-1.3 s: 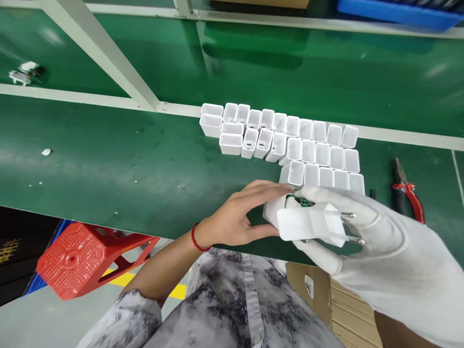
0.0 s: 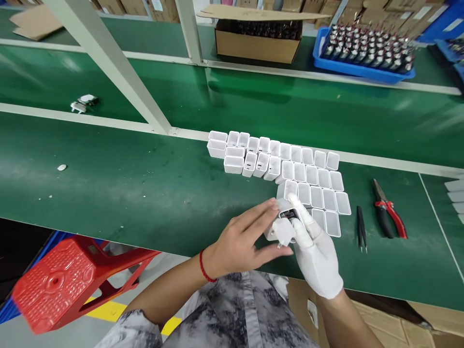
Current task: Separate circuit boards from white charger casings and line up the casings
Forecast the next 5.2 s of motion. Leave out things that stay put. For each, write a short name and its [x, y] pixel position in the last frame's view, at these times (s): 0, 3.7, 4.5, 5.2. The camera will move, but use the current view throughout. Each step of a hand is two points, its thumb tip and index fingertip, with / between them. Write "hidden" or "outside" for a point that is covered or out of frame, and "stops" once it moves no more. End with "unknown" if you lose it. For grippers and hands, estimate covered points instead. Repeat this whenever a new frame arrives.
white charger casing: [286, 213] [362, 127] hidden hidden
circuit board with white plug: [284, 226] [355, 119] hidden hidden
white charger casing: [318, 219] [223, 193] [233, 201] [241, 207]
circuit board with white plug: [83, 103] [83, 103] [132, 99] [107, 69]
left hand: [287, 252]/[282, 206] [229, 208]/[230, 184] [242, 211]/[243, 198] [245, 215]/[242, 194]
right hand: [291, 217]/[286, 193] [301, 127]/[303, 115] [204, 115]/[187, 112] [205, 114]/[209, 106]

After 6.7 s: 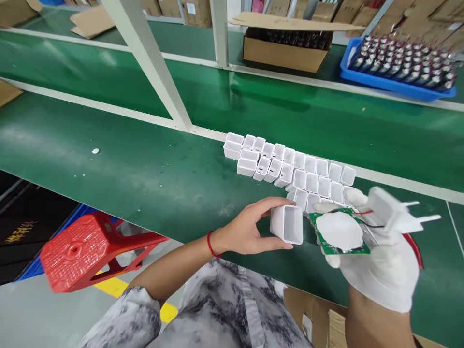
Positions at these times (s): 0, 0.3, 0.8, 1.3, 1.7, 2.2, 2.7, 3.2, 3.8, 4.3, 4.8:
white charger casing: [287, 223] [285, 228] [286, 229] [286, 230] [286, 228] [287, 224] [286, 232] [296, 227] [295, 222] [291, 217] [290, 218]
circuit board with white plug: [355, 228] [318, 223] [313, 220] [314, 224] [311, 219] [304, 220] [289, 224] [282, 221] [284, 222] [279, 212] [284, 214]
left hand: [292, 252]/[297, 205] [294, 256]/[303, 209] [294, 254]/[304, 208] [294, 253]/[304, 207] [297, 253]/[302, 208] [297, 251]/[301, 207] [295, 250]/[305, 218] [296, 252]/[299, 210] [294, 242]/[292, 204] [289, 228]/[288, 195] [297, 233]/[292, 204]
right hand: [372, 238]/[358, 191] [322, 254]/[313, 203] [314, 250]/[314, 206] [307, 247]/[309, 211] [302, 247]/[308, 208] [295, 239]/[303, 202] [297, 235]/[294, 203] [289, 227]/[282, 205] [295, 218]/[291, 195] [299, 208]/[286, 190] [299, 205]/[280, 194]

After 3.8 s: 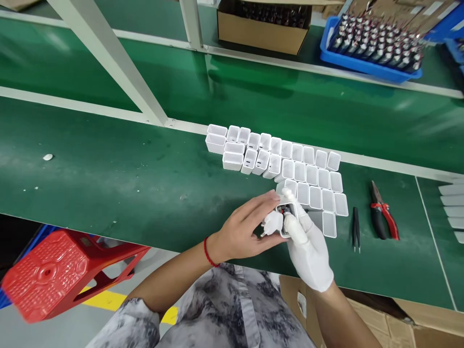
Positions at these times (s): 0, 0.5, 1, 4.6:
white charger casing: [286, 215] [284, 212] [282, 210] outside
circuit board with white plug: [276, 221] [274, 212] [277, 209] outside
left hand: [287, 238]/[284, 201] [282, 224]/[278, 190] [290, 228]/[283, 199] [268, 230]/[272, 226]
right hand: [288, 213]/[282, 188] [290, 201]/[276, 183] [290, 199]/[270, 188] [344, 181]/[336, 179]

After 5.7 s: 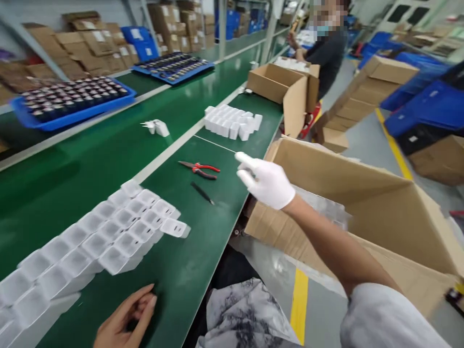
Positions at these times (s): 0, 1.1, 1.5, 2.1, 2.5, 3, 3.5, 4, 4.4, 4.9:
row of white charger casings: hidden [295, 209] [299, 212] [220, 256] outside [71, 329] [66, 332] [73, 323] [70, 332] [64, 346]
right hand: [241, 170]/[235, 155] [293, 224]/[288, 207] [296, 219]/[291, 202] [208, 279]/[209, 251] outside/[84, 339] [133, 304]/[127, 287] [80, 319]/[76, 301] [87, 320]/[93, 302] outside/[97, 331] [95, 332]/[70, 341]

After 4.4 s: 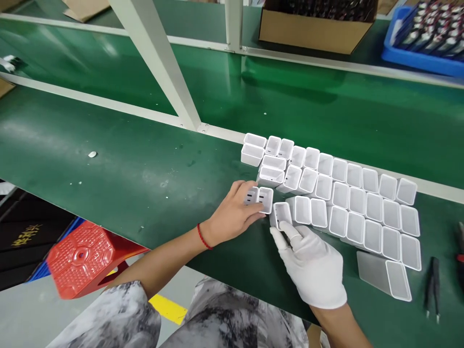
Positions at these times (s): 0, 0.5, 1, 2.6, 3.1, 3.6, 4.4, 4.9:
row of white charger casings: [284, 210] [276, 211] [285, 207] hidden hidden [292, 204] stops
row of white charger casings: hidden hidden hidden outside outside outside [301, 267] [298, 263]
left hand: [262, 212]/[259, 211] [252, 215]/[254, 213] [252, 216]/[257, 188] unknown
right hand: [281, 223]/[283, 226] [292, 233]/[277, 211] [288, 222]/[278, 209] outside outside unknown

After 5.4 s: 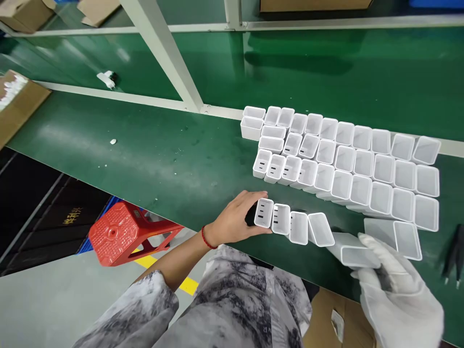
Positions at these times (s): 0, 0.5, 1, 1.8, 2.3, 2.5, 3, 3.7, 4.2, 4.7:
row of white charger casings: [299, 228] [300, 227] [302, 227] [300, 226] [302, 226] [302, 227] [322, 209] [339, 215] stops
white charger casing: [264, 213] [267, 212] [268, 211] [264, 205] [269, 208] [266, 211] [281, 204] [299, 210] [294, 212] [246, 196]
left hand: [270, 230]/[270, 195] [275, 232]/[276, 191] [277, 226]/[276, 219] [266, 217]/[266, 217] [266, 214]/[274, 235] [268, 233]/[289, 218] [292, 218]/[295, 196] [303, 232]/[303, 196] [297, 236]/[297, 198] [247, 214]/[248, 186]
right hand: [359, 255]/[349, 225] [309, 247]/[348, 219] [295, 235]/[318, 226] [300, 235]/[337, 227] [305, 237]/[366, 224] [308, 237]/[364, 220] [341, 237]/[412, 240] [339, 240]/[379, 243] [343, 244]/[384, 252] [325, 154]/[325, 117]

